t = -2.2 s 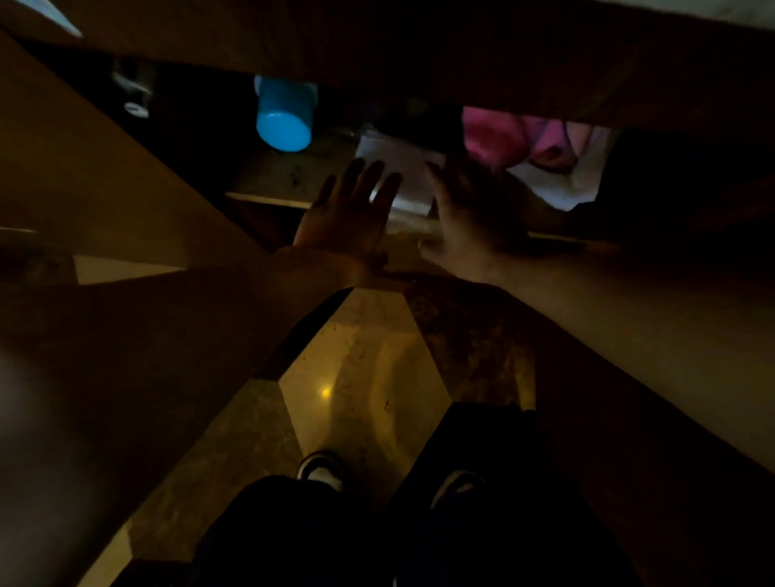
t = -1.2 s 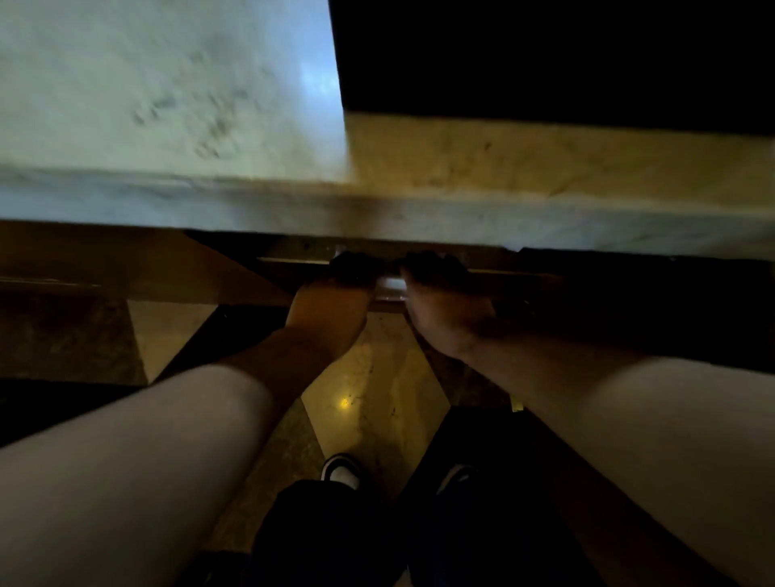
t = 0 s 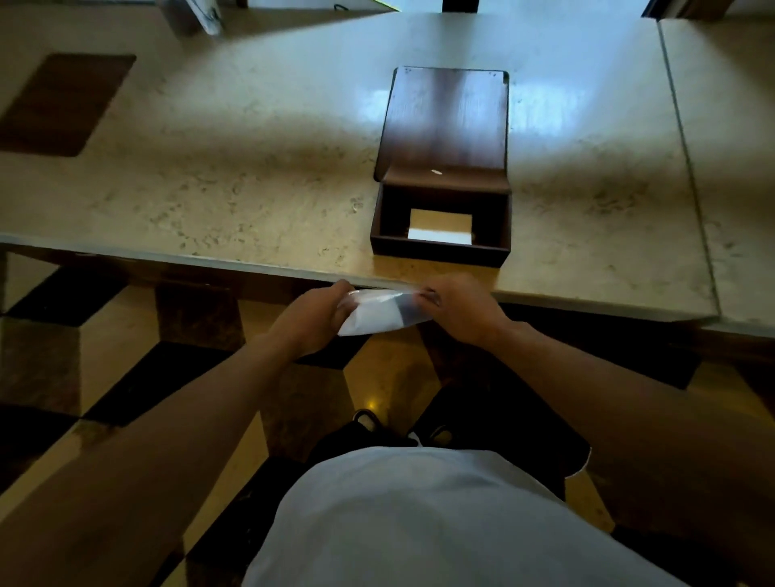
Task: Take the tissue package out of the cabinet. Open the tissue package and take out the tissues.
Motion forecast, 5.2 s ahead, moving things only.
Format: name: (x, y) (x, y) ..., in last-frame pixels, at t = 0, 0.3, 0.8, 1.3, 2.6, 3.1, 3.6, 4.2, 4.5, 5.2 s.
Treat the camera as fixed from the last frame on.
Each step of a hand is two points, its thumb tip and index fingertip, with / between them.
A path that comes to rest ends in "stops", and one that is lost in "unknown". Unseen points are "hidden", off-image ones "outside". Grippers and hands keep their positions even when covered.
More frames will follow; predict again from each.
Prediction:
clear plastic zip bag: (385, 310) (388, 260) (336, 195) (304, 164) (324, 175) (328, 182) (329, 180) (332, 181) (330, 169) (327, 162)
stack of white tissues: (378, 313) (375, 278) (328, 211) (304, 178) (322, 188) (326, 194) (326, 193) (328, 194) (331, 181) (328, 169)
left hand: (353, 303)/(350, 296) (347, 263)/(344, 264) (309, 215)/(309, 215) (307, 171)/(306, 176) (327, 179)/(333, 189) (335, 183)/(333, 198) (334, 190)/(335, 200) (336, 185)/(331, 199) (327, 184)/(314, 192) (313, 183)/(296, 185)
right hand: (415, 296)/(414, 299) (405, 236)/(408, 240) (345, 180)/(343, 182) (320, 159)/(317, 160) (333, 181)/(335, 183) (338, 182)/(342, 194) (340, 188)/(347, 196) (344, 188)/(351, 196) (352, 174)/(364, 185) (374, 169)/(387, 168)

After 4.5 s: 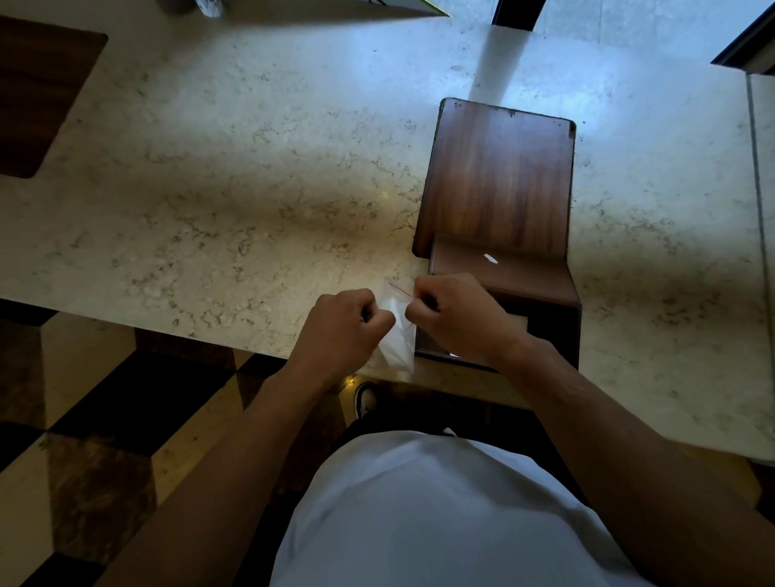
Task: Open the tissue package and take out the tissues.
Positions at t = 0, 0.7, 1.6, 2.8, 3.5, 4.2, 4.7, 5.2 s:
clear plastic zip bag: (397, 329) (393, 318) (407, 316) (388, 301) (404, 318) (409, 322) (418, 317) (403, 309)
stack of white tissues: (395, 341) (392, 322) (410, 331) (380, 299) (380, 328) (393, 330) (404, 323) (428, 319)
left hand: (379, 314)/(365, 332) (360, 310)/(341, 316) (405, 311)/(397, 332) (333, 262)/(363, 287) (377, 329)/(388, 306) (388, 329)/(395, 309) (379, 299)/(392, 302) (346, 286)/(365, 298)
right hand: (411, 304)/(426, 320) (440, 299)/(458, 304) (409, 312)/(423, 322) (385, 337)/(402, 302) (431, 329)/(434, 327) (418, 333)/(420, 318) (429, 324)/(431, 319) (454, 321)/(454, 307)

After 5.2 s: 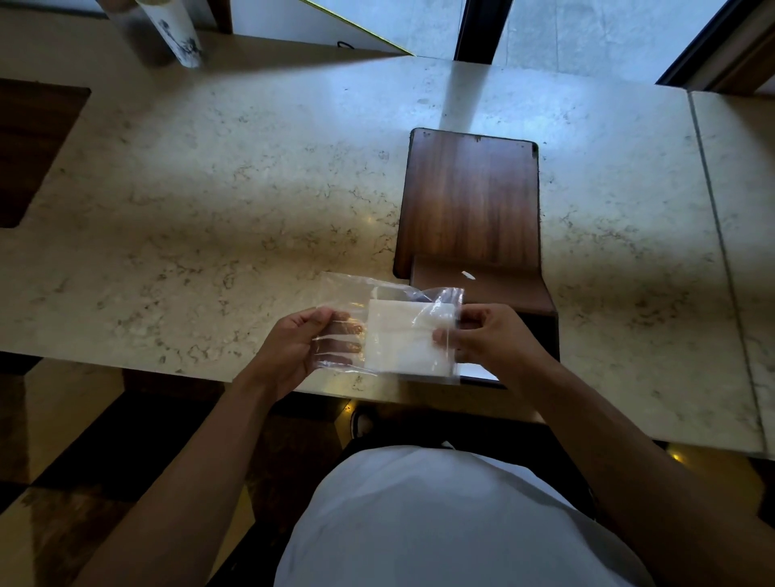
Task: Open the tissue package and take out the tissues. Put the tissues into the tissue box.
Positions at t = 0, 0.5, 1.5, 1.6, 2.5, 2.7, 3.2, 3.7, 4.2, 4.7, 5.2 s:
clear plastic zip bag: (387, 329) (329, 320) (376, 310) stops
stack of white tissues: (409, 338) (436, 318) (447, 326) (451, 326) (481, 344) stops
left hand: (329, 311)/(349, 321) (275, 324)/(298, 328) (376, 335)/(383, 377) (390, 315)/(397, 351) (463, 338)/(457, 326) (462, 336)/(456, 325) (464, 342)/(459, 332) (457, 340)/(453, 335) (450, 339)/(438, 341) (451, 339)/(435, 342) (443, 296)/(442, 302)
right hand: (435, 337)/(434, 324) (457, 318)/(461, 303) (466, 325)/(469, 312) (471, 325)/(473, 313) (502, 350)/(501, 336) (503, 339)/(500, 337) (505, 337)/(504, 336) (505, 343)/(507, 329) (499, 346)/(504, 331) (498, 345)/(513, 338) (542, 308)/(538, 313)

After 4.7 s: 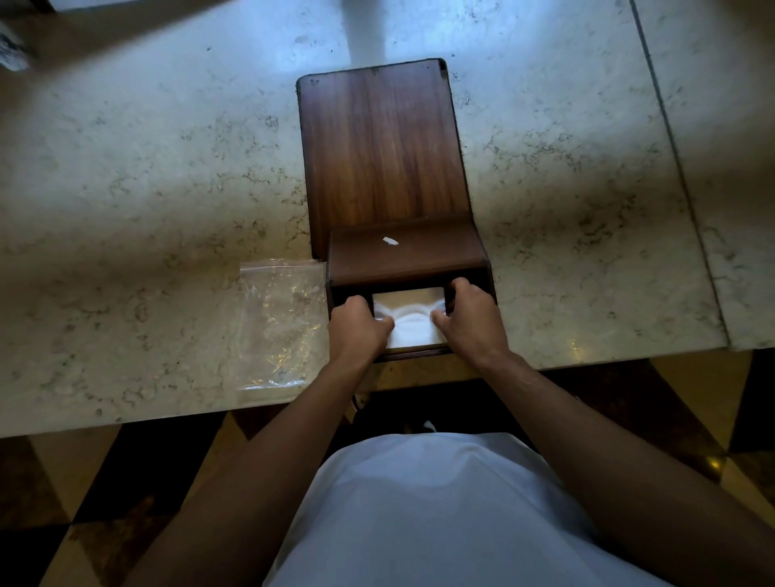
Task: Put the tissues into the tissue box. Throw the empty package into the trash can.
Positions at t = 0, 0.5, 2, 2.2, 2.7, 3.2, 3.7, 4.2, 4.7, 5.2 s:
dark wooden tissue box: (411, 303) (411, 303) (416, 324) (415, 324) (414, 319) (416, 316) (419, 280) (413, 279) (415, 293) (421, 287)
left hand: (385, 316)/(370, 323) (357, 279)/(359, 285) (320, 318)/(322, 317) (325, 325)/(326, 325) (327, 325)/(327, 325) (340, 277)/(340, 306) (291, 236)/(326, 265) (307, 268)/(322, 279) (309, 278)/(318, 284) (278, 288)/(288, 289)
right hand: (436, 310)/(450, 299) (467, 262)/(466, 268) (502, 299)/(503, 299) (499, 304)/(500, 303) (494, 303)/(490, 316) (491, 260)/(482, 297) (534, 206)/(495, 239) (513, 227)/(495, 245) (506, 251)/(486, 269) (421, 267)/(428, 237)

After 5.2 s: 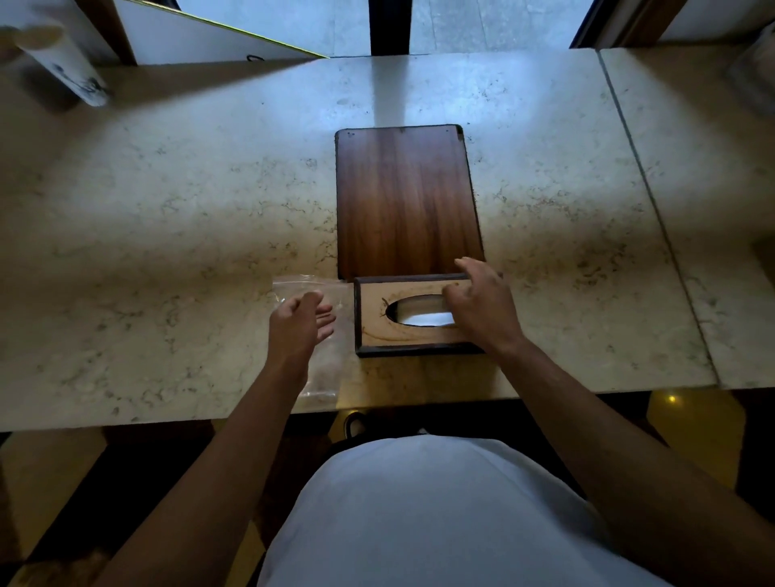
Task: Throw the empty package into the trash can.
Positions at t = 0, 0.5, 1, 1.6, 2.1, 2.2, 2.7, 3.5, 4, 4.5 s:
clear plastic zip bag: (325, 345) (325, 345) (243, 339) (165, 378) (188, 378) (208, 370) (562, 443) outside (636, 493) (606, 487)
left hand: (314, 296)/(320, 300) (253, 339)/(259, 337) (283, 339)/(271, 331) (242, 374)/(247, 367) (256, 362)/(269, 351) (271, 358)/(283, 343) (446, 340)/(457, 338) (684, 498)/(682, 493) (568, 456)/(567, 455) (555, 451)/(549, 449)
right hand: (443, 286)/(450, 262) (328, 323)/(329, 305) (305, 368)/(329, 344) (288, 354)/(295, 369) (330, 345)/(314, 332) (348, 341)/(329, 330) (522, 366)/(518, 362) (712, 558)/(705, 556) (586, 505)/(588, 504) (570, 498)/(569, 504)

